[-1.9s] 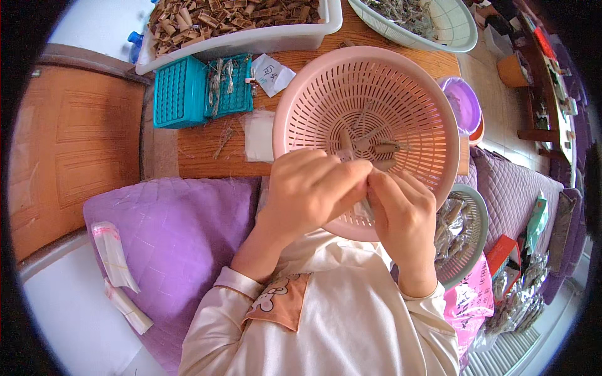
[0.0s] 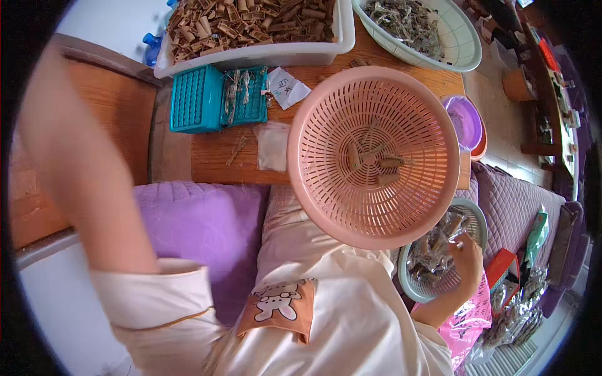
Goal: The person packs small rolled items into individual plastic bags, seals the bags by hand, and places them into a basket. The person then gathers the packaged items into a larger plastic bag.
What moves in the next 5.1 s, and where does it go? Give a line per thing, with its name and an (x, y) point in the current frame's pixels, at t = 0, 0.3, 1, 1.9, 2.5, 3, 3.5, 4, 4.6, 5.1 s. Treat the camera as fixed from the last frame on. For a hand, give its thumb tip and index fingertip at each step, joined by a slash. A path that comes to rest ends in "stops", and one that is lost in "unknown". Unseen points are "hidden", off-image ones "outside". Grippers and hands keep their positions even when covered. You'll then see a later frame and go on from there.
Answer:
small brown roll: (353, 155) (353, 155) (441, 85) (438, 166) (400, 158) (359, 171) (380, 169) (379, 164) (359, 165) (367, 152)
small clear plastic bag: hidden hidden hidden hidden hidden hidden (279, 145) (272, 145) (276, 144) (334, 174)
right hand: (462, 240)/(465, 239) (397, 180)/(389, 161) (441, 93)/(427, 81) (424, 183)/(420, 149) (379, 177)/(387, 150) (370, 183)/(362, 160) (398, 176)/(389, 160) (394, 173)/(387, 156) (372, 182)/(389, 159) (377, 169)/(391, 146)

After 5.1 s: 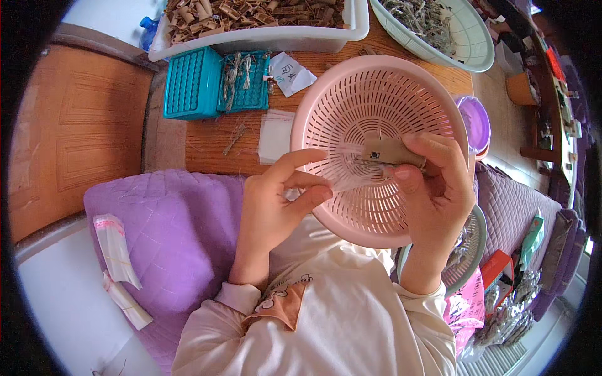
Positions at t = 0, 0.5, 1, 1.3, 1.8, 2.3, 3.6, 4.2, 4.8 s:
small brown roll: (393, 152) (371, 174) (358, 192) (348, 192) (359, 185) (362, 196) hidden (380, 214) (395, 235)
small clear plastic bag: (340, 169) (342, 177) (351, 195) (360, 185) (371, 175) (371, 184) (369, 206) (386, 209) (398, 235)
left hand: (324, 191)/(312, 154) (343, 199)/(337, 159) (364, 214)/(364, 172) (360, 198)/(352, 144) (376, 203)/(357, 140) (367, 191)/(358, 174) (363, 177)/(372, 163) (365, 180)/(368, 174) (370, 205)/(375, 203)
right hand: (392, 168)/(409, 144) (382, 182)/(388, 157) (376, 195)/(372, 172) (358, 221)/(357, 177) (376, 196)/(373, 162) (368, 201)/(369, 161) (377, 190)/(371, 168) (413, 189)/(392, 171) (411, 212)/(406, 223)

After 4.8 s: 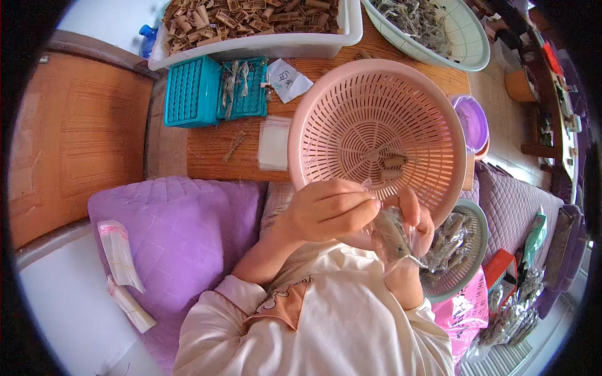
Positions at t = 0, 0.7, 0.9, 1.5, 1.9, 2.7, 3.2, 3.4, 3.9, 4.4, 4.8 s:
small brown roll: (391, 237) (453, 229) hidden hidden hidden hidden hidden hidden hidden hidden hidden
small brown roll: (391, 174) (391, 174) (391, 174) (390, 172) (429, 141) (374, 176) (427, 188) (415, 181) (381, 188) (355, 182) (353, 184)
small clear plastic bag: (395, 237) (451, 232) hidden hidden hidden hidden hidden hidden hidden hidden hidden
small clear plastic bag: hidden (274, 141) (277, 139) (258, 133) (262, 140) (368, 177) (368, 178) (368, 181) (359, 192) (362, 181) (372, 175)
left hand: (366, 208)/(370, 206) (265, 145)/(249, 140) (266, 147)/(253, 142) (253, 144)/(249, 144) (250, 141)/(244, 141) (363, 190)/(352, 172) (359, 201)/(351, 172) (360, 207)/(353, 174) (371, 208)/(367, 170) (362, 190)/(356, 156) (365, 188)/(357, 150)
right hand: (408, 214)/(404, 224) (459, 246)/(459, 246) (459, 223)/(460, 210) (396, 178)/(394, 170) (437, 138)/(417, 133) (382, 181)/(375, 167) (428, 199)/(444, 177) (421, 189)/(432, 167) (395, 187)/(403, 169) (366, 191)/(373, 168) (371, 186)/(369, 160)

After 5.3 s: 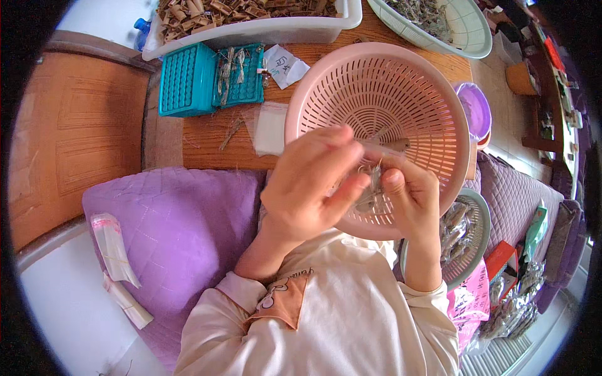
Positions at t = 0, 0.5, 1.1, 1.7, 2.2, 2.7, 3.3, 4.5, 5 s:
small brown roll: (365, 193) (364, 205) (378, 204) (378, 195) (396, 242) (460, 220) hidden hidden hidden
small brown roll: (397, 145) (397, 145) (397, 145) (397, 145) (397, 145) (397, 145) (380, 143) (368, 137) (381, 156)
small clear plastic bag: (373, 183) (367, 203) (381, 198) (385, 188) (402, 240) (460, 220) hidden hidden hidden
small clear plastic bag: hidden hidden hidden hidden hidden (273, 116) (268, 126) (373, 152) (374, 158)
left hand: (362, 172)/(346, 139) (350, 152)/(353, 148) (386, 178)/(372, 175) (375, 157)/(371, 161) (372, 245)/(373, 215) (292, 144)/(287, 147) (262, 134)/(250, 132) (377, 182)/(369, 148) (370, 182)/(365, 153)
right hand: (380, 169)/(369, 152) (377, 197)/(371, 169) (404, 182)/(385, 163) (418, 162)/(386, 145) (434, 176)/(408, 218) (487, 208)/(475, 214) (405, 157)/(405, 144) (382, 150)/(395, 120) (381, 164)/(392, 139)

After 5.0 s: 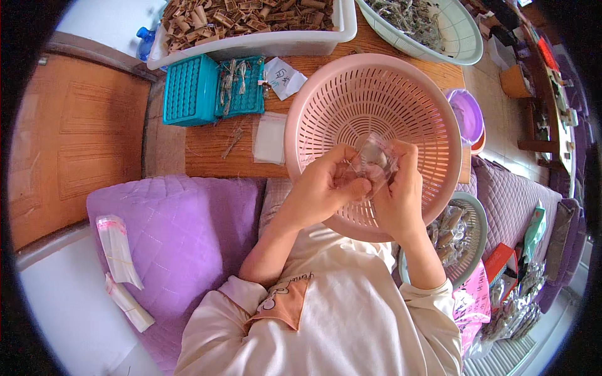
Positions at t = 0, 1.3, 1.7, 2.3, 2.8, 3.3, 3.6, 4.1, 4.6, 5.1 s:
small brown roll: (373, 155) (441, 169) (395, 172) (397, 159) (408, 152) (399, 152) (399, 149) (393, 143) (387, 143) (386, 151)
small clear plastic bag: (371, 164) (372, 165) (364, 167) (365, 165) (360, 150) (356, 140) (360, 149) (361, 150) stops
left hand: (367, 186)/(362, 160) (363, 188)/(351, 158) (371, 195)/(363, 158) (355, 187)/(359, 150) (348, 167)/(346, 150) (340, 165)/(335, 146) (344, 168)/(339, 145) (351, 175)/(344, 153) (345, 170)/(340, 145) (344, 167)/(344, 157)
right hand: (377, 169)/(387, 145) (425, 190)/(444, 164) (409, 182)/(416, 161) (416, 168)/(417, 151) (425, 161)/(432, 144) (421, 158)/(430, 142) (419, 156)/(429, 140) (416, 154)/(429, 136) (413, 151)/(424, 136) (413, 157)/(424, 141)

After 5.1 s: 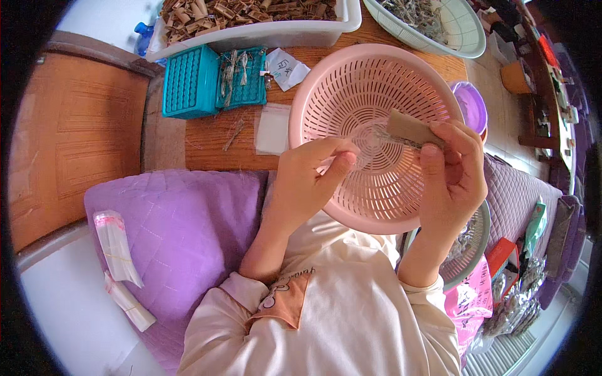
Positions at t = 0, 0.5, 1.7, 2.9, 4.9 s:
small brown roll: (415, 130) (419, 130) (375, 158) (361, 181) (378, 194)
small clear plastic bag: (367, 144) (363, 145) (347, 165) (366, 167) (389, 194)
left hand: (350, 157)/(350, 148) (345, 147)/(346, 140) (363, 179)/(358, 144) (371, 166)/(369, 145) (369, 164)/(367, 167)
right hand: (422, 146)/(433, 130) (426, 149)/(440, 133) (391, 157)/(402, 140) (366, 180)/(369, 150) (412, 186)/(397, 170)

